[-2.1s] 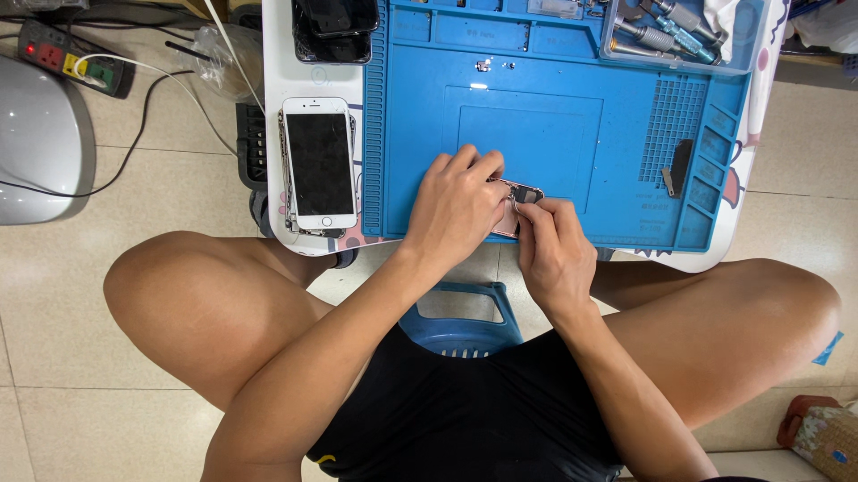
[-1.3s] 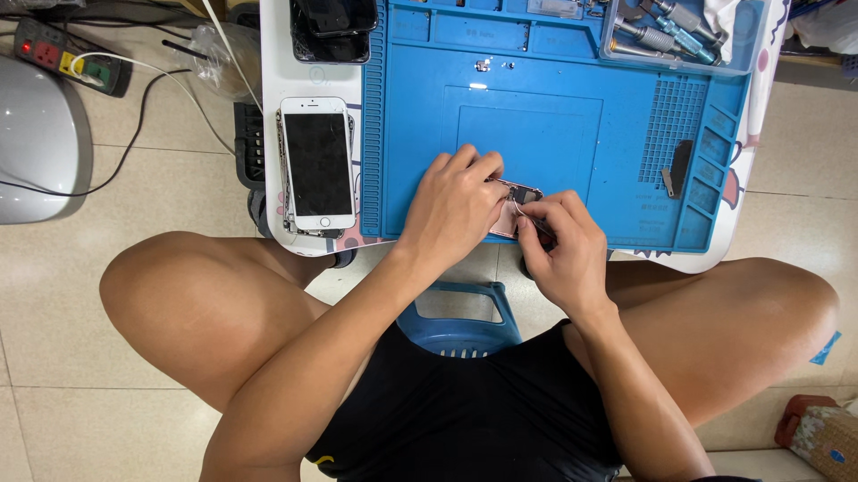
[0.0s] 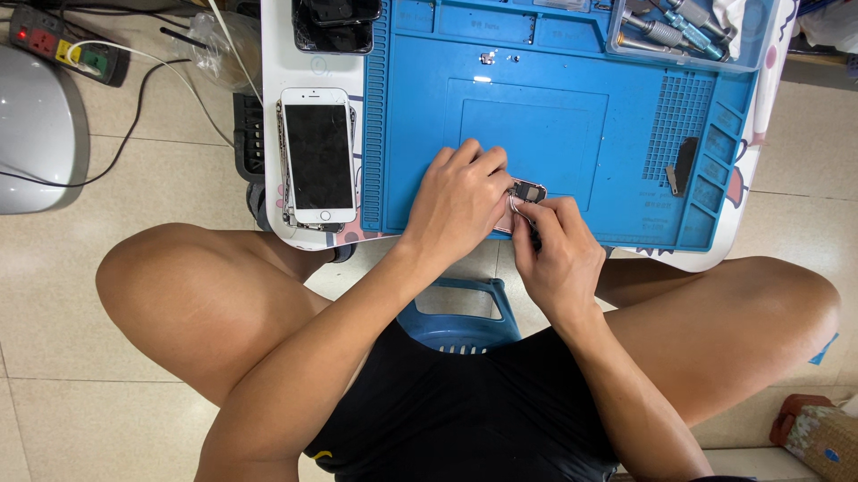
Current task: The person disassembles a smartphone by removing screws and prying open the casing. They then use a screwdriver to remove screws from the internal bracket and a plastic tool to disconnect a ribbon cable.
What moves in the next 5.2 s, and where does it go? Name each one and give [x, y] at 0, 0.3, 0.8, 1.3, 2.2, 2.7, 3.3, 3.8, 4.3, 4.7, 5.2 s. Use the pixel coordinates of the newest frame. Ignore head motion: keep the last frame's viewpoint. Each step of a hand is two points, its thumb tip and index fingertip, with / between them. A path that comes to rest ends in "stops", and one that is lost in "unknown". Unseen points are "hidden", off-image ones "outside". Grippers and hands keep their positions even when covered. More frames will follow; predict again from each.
opened rose-gold smartphone housing: [509, 206] [510, 206] [509, 206] [510, 206] [508, 206] [509, 207] [509, 207] [509, 207] [510, 206] [497, 207] [488, 207]
curved metal tweezers: [528, 221] [529, 220] [528, 221] [528, 221] [531, 220] [530, 220] [521, 216] [522, 215] [532, 217] [541, 216] [519, 197]
left hand: [511, 189]/[502, 191] [510, 189]/[502, 191] [511, 191]/[502, 191] [512, 192]/[504, 192] [511, 189]/[502, 191] [513, 190]/[503, 191] [511, 192]/[503, 193] [511, 193]/[504, 194] [508, 192]/[501, 194] [483, 189]/[483, 181] [467, 173]/[465, 176]
right hand: [522, 213]/[520, 209] [522, 212]/[521, 209] [523, 213]/[521, 210] [520, 214]/[520, 209] [522, 215]/[522, 209] [523, 214]/[522, 209] [521, 210]/[521, 209] [522, 212]/[520, 208] [524, 212]/[524, 206] [515, 211]/[528, 204] [508, 198]/[517, 192]

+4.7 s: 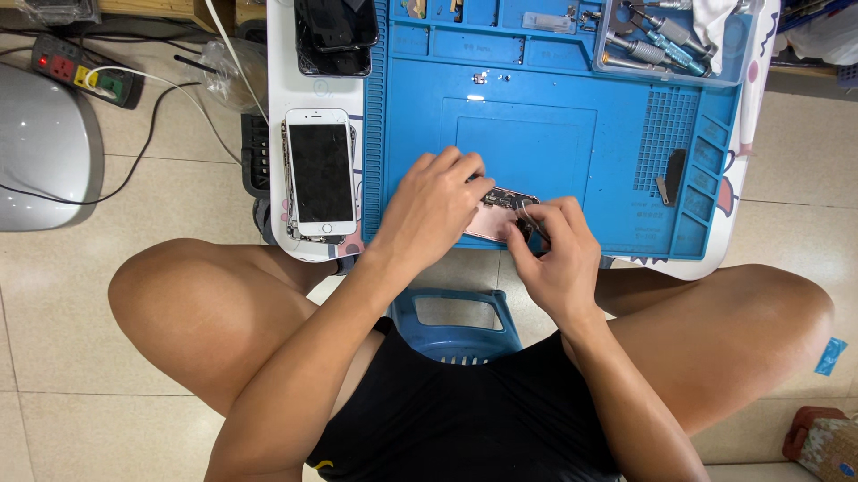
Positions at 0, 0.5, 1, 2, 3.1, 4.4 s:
opened rose-gold smartphone housing: [493, 218] [484, 218] [483, 218] [486, 219] [496, 219] [514, 220]
curved metal tweezers: [535, 226] [513, 208] [505, 202] [526, 199] [542, 211] [556, 228]
left hand: [479, 201]/[479, 194] [463, 186]/[462, 189] [464, 191]/[465, 189] [469, 205]/[481, 192] [492, 202]/[506, 188] [516, 220]/[543, 204]
right hand: [510, 222]/[522, 215] [503, 209]/[511, 203] [507, 212]/[507, 208] [507, 215]/[513, 196] [522, 201]/[517, 207] [551, 230]/[543, 239]

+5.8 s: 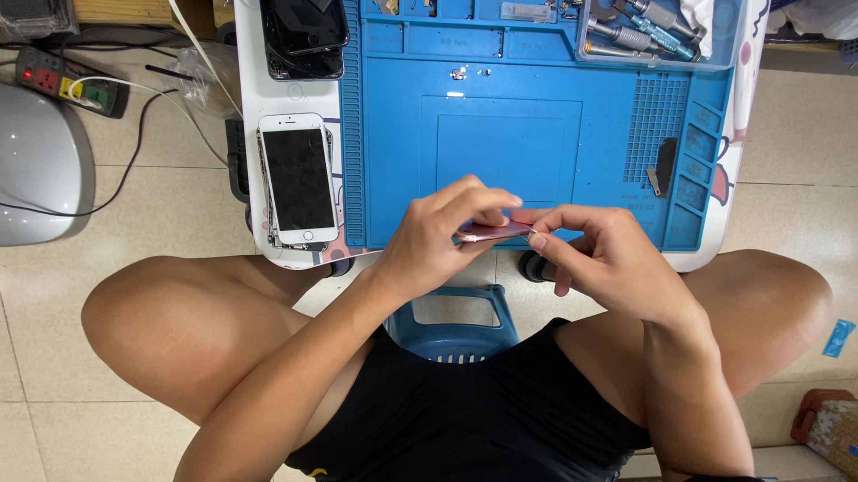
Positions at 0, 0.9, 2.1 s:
opened rose-gold smartphone housing: [495, 232] [508, 209] [515, 193]
left hand: [503, 235]/[519, 204] [522, 210]/[524, 199] [525, 189]/[540, 176]
right hand: [546, 241]/[537, 252] [569, 226]/[565, 236] [547, 193]/[541, 204]

